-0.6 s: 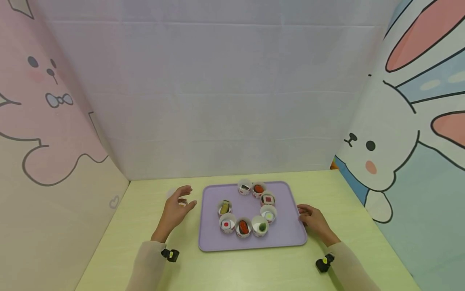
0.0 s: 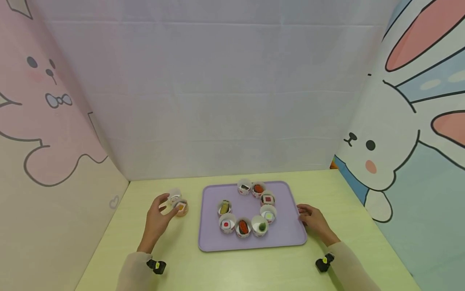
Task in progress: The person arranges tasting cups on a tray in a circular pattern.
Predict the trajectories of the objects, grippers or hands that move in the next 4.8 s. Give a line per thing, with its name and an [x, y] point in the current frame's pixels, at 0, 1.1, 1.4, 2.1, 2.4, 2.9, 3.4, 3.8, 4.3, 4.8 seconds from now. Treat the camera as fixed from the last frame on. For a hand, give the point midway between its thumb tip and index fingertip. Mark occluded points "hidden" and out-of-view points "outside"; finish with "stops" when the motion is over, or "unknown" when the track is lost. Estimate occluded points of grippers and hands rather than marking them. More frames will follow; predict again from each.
paper cup with orange-centered sushi roll: [181, 208] [180, 208] [180, 207] [181, 209] [182, 209] [181, 208] [183, 201] [193, 192] [208, 187] [222, 184]
left hand: [172, 201] [176, 207] [178, 206] [182, 208] [182, 208] [182, 207] [185, 200] [197, 192] [211, 187] [224, 185]

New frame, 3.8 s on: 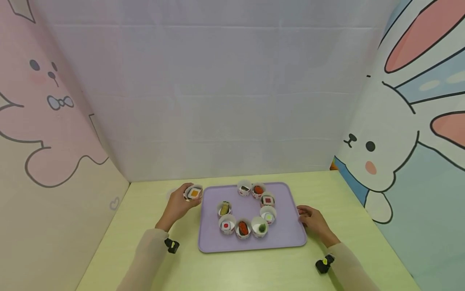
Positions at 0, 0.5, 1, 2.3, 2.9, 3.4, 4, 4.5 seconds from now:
paper cup with orange-centered sushi roll: [193, 193] [208, 188] [222, 185] [232, 193] [231, 196] [229, 198] [225, 197] [223, 197]
left hand: [197, 193] [211, 188] [224, 186] [233, 193] [232, 196] [231, 196] [227, 196] [225, 196]

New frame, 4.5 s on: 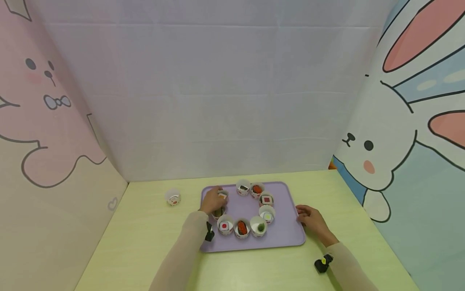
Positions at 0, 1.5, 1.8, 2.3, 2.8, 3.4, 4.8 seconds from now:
left hand: [224, 196] [212, 187] [203, 186] [192, 183] [177, 184] [168, 190] [172, 197]

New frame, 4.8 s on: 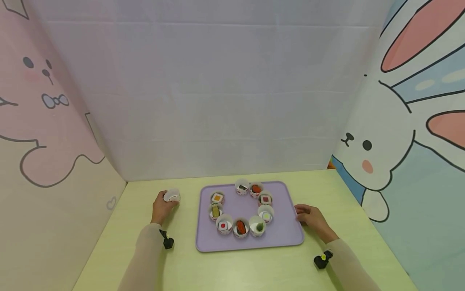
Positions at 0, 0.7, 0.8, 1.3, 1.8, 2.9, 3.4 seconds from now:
paper cup with white sushi: [172, 196] [176, 186] [178, 185] [191, 178] [209, 177] [227, 181] [229, 185]
left hand: [171, 197] [176, 186] [178, 184] [192, 178] [209, 176] [227, 180] [227, 184]

